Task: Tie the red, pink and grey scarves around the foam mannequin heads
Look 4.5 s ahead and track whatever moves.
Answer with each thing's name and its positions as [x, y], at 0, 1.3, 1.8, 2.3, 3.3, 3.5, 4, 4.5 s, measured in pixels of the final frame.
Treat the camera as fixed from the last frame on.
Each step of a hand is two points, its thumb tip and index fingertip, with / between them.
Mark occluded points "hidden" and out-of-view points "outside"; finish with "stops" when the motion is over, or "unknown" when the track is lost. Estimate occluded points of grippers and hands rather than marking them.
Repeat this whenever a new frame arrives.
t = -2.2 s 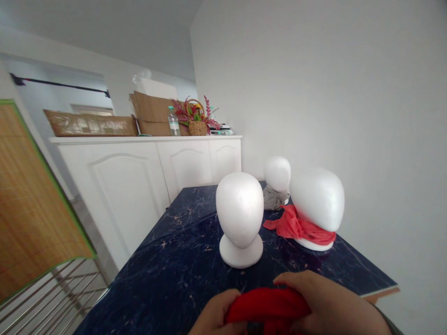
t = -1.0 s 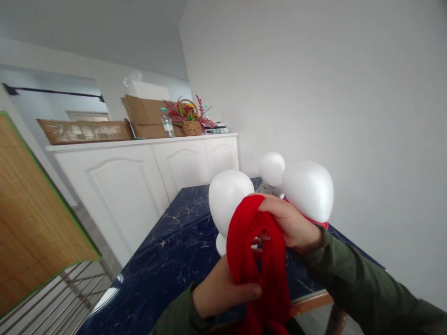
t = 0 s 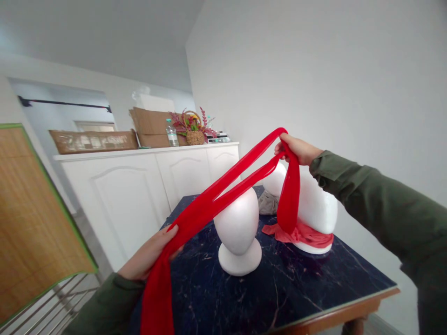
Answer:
long red scarf: [213, 197] [206, 234] [217, 265] [237, 268] [252, 277] [253, 279] [258, 276] [257, 283]
left hand: [183, 229]/[187, 235] [203, 231]/[208, 231] [221, 284]/[225, 283] [250, 276]/[252, 271] [249, 274]/[251, 271] [241, 282]/[242, 276] [232, 272]/[233, 278] [238, 274]/[243, 275]
right hand: [279, 135]/[278, 148] [255, 202]/[258, 205] [277, 260]/[274, 255] [279, 275]/[276, 269] outside/[265, 305] outside/[260, 311] [270, 289]/[268, 287] [260, 273]/[250, 276]

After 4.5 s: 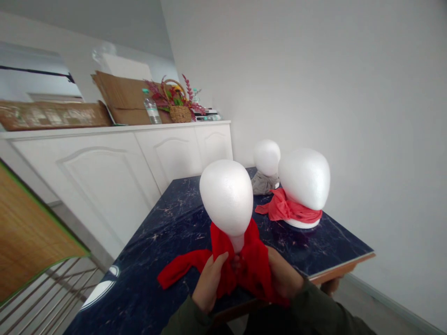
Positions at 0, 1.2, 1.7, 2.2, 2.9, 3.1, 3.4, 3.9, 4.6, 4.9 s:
long red scarf: [248, 259] [230, 235] [233, 235] [237, 237] [311, 277] [342, 274] [344, 264] [335, 252] [333, 252] [327, 248]
white foam mannequin head: [227, 203] [227, 203] [227, 203] [231, 194] [328, 219] [369, 220] [364, 215] [344, 206] stops
left hand: [229, 251]/[235, 251] [195, 228]/[196, 232] [191, 230]/[193, 217] [217, 236]/[217, 216] [301, 270]/[294, 230] [333, 272]/[321, 229] [335, 259]/[323, 223] [315, 244]/[307, 217] [294, 252]/[287, 224] [259, 239]/[259, 230]
right hand: [251, 250]/[241, 253] [256, 239]/[247, 232] [269, 238]/[259, 233] [262, 232]/[254, 221] [341, 265]/[335, 250] [373, 267]/[366, 259] [369, 257]/[364, 257] [356, 253]/[351, 254] [356, 280]/[367, 262] [274, 267]/[264, 256]

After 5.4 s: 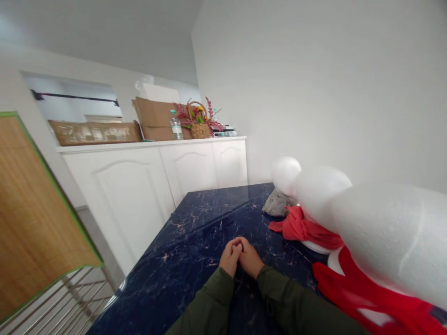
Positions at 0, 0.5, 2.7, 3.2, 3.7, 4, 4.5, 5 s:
long red scarf: [370, 296] [370, 296] [374, 299] [341, 294] [311, 288] [260, 258] [247, 253] [249, 255]
white foam mannequin head: [391, 244] [391, 244] [391, 244] [355, 236] [317, 228] [257, 205] [246, 203] [239, 205]
left hand: [239, 244]/[239, 240] [242, 251]/[241, 242] outside/[328, 271] unknown

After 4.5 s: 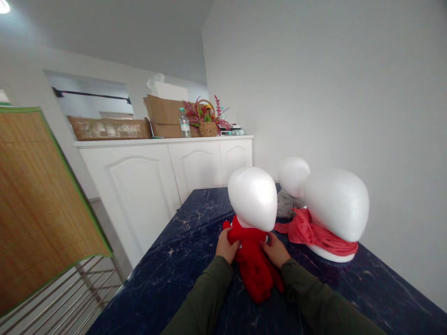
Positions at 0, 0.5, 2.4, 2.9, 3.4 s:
long red scarf: [251, 253] [256, 255] [252, 258] [255, 259] [246, 261]
left hand: [237, 241]/[234, 231] [254, 257]/[255, 250] [206, 232]/[197, 225] [243, 252]/[249, 251] unknown
right hand: [261, 242]/[263, 234] [265, 235]/[261, 250] [280, 227]/[276, 227] [276, 230]/[272, 229] [280, 229]/[276, 228]

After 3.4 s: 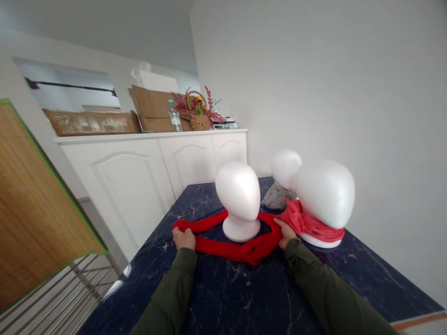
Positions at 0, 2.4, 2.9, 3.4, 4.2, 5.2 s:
long red scarf: [239, 251] hidden [418, 332] outside hidden outside

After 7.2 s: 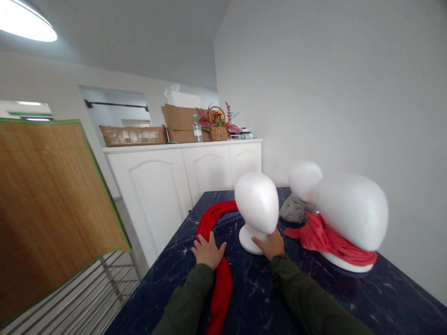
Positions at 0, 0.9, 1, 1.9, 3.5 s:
white foam mannequin head: [256, 209] [224, 218] [215, 216] [188, 198] [187, 200]
left hand: [225, 242]/[212, 233] [245, 239]/[244, 230] [236, 237]/[237, 228] [201, 218]/[187, 217] [238, 256]/[238, 245]
right hand: [255, 238]/[267, 225] [251, 246]/[256, 223] [246, 251]/[250, 227] [244, 254]/[246, 229] [387, 245]/[382, 245]

